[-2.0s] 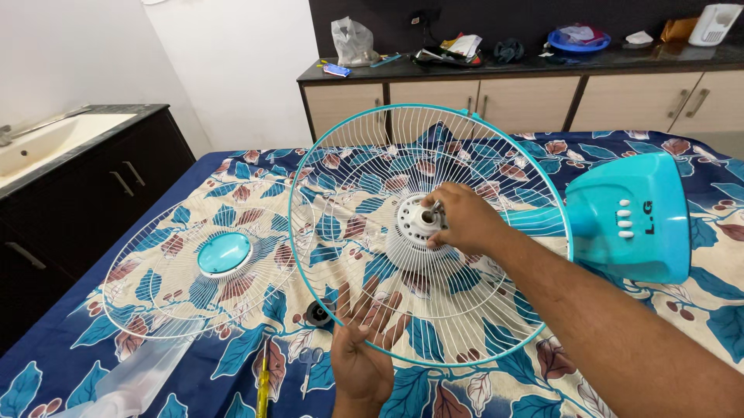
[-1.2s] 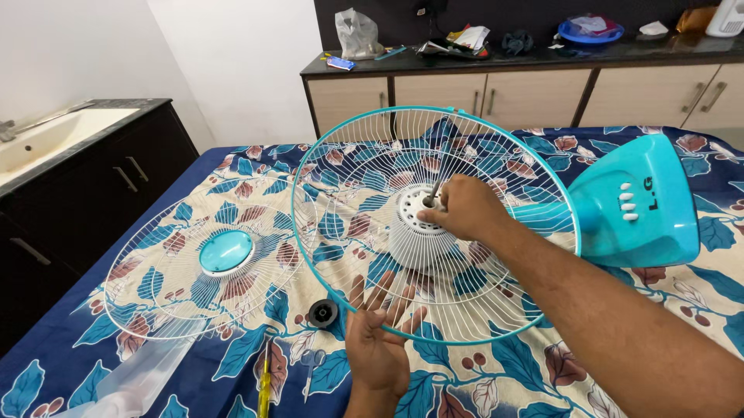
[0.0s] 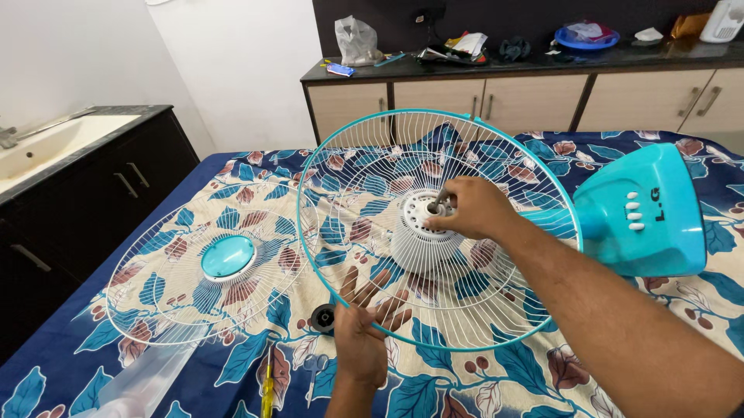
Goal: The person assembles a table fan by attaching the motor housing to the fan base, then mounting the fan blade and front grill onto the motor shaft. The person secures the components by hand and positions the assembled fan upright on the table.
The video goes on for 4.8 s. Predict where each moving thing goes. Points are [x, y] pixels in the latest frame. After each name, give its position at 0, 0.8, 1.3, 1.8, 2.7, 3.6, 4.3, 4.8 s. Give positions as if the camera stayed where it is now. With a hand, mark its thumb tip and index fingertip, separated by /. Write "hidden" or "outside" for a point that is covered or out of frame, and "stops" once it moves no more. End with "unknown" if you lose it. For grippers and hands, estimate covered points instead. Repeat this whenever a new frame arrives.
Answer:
teal-rimmed rear fan grill: [436, 225] [433, 242] stops
teal table fan body: [585, 221] [591, 233] [598, 239] stops
white plastic lock nut: [436, 209] [434, 228] [436, 239] stops
left hand: [359, 302]/[355, 268] [364, 358]/[354, 300] [358, 361]/[360, 305] [361, 359]/[361, 307] [357, 353]/[359, 307] [355, 347]/[358, 305] [359, 349]/[362, 304] [356, 341]/[358, 306]
right hand: [425, 228]/[447, 210] [426, 250]/[420, 213] [418, 258]/[427, 225] [434, 262]/[438, 223] [420, 265]/[454, 254] [419, 259]/[426, 223] [432, 266]/[443, 227] [434, 268]/[450, 234]

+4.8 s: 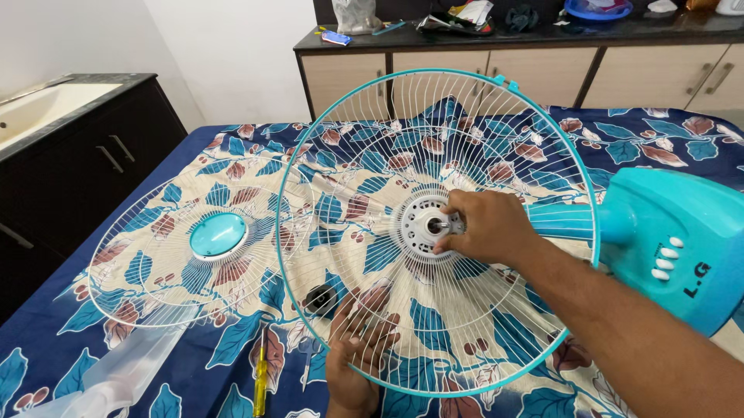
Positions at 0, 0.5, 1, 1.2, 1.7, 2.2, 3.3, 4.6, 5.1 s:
teal-rimmed rear fan grill: [435, 229] [434, 233] [436, 234] [438, 230] [438, 226] [437, 227] [433, 233] [447, 252] [447, 252]
white plastic lock nut: [436, 225] [435, 228] [437, 228] [438, 225] [437, 223] [437, 225] [430, 227] [440, 246] [440, 246]
translucent three-blade fan propeller: [98, 403] [98, 403] [98, 403] [98, 403] [98, 403] [98, 403] [98, 403] [98, 403] [110, 417]
left hand: [352, 331]/[354, 293] [353, 338]/[356, 294] [356, 341]/[357, 293] [356, 338]/[358, 292] [352, 327]/[359, 289] [353, 331]/[358, 292] [338, 332]/[353, 295] [189, 414]/[149, 407] outside
right hand: [434, 255]/[452, 218] [414, 247]/[458, 237] [452, 245]/[426, 206] [456, 238]/[427, 206] [453, 242]/[424, 210] [450, 250]/[434, 213] [407, 246]/[450, 237] outside outside

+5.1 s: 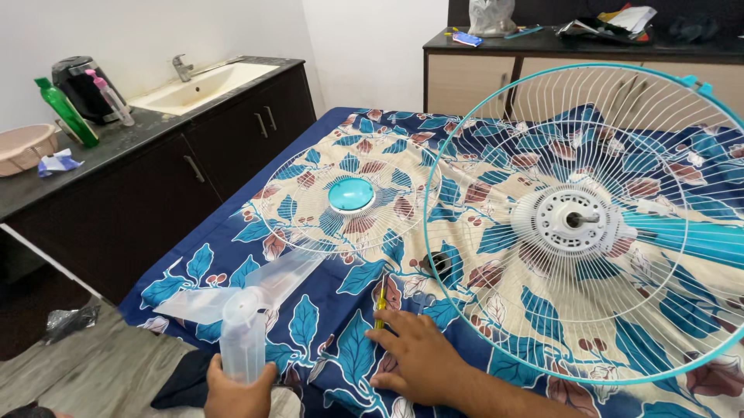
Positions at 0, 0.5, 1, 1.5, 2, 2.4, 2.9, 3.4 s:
translucent three-blade fan propeller: [245, 308] [161, 337] [380, 284] [546, 251] [608, 198] [575, 190] [586, 178] [574, 186]
left hand: [271, 371]/[217, 362] [226, 390]/[167, 378] [431, 379]/[347, 352] outside/[504, 344] [501, 333]/[482, 289] [488, 323]/[468, 293] stops
right hand: [374, 386]/[368, 335] [373, 379]/[372, 321] [405, 402]/[409, 330] [553, 381]/[613, 324] [649, 354]/[709, 271] [687, 298]/[671, 233] [672, 288]/[666, 232] [663, 287]/[650, 232]

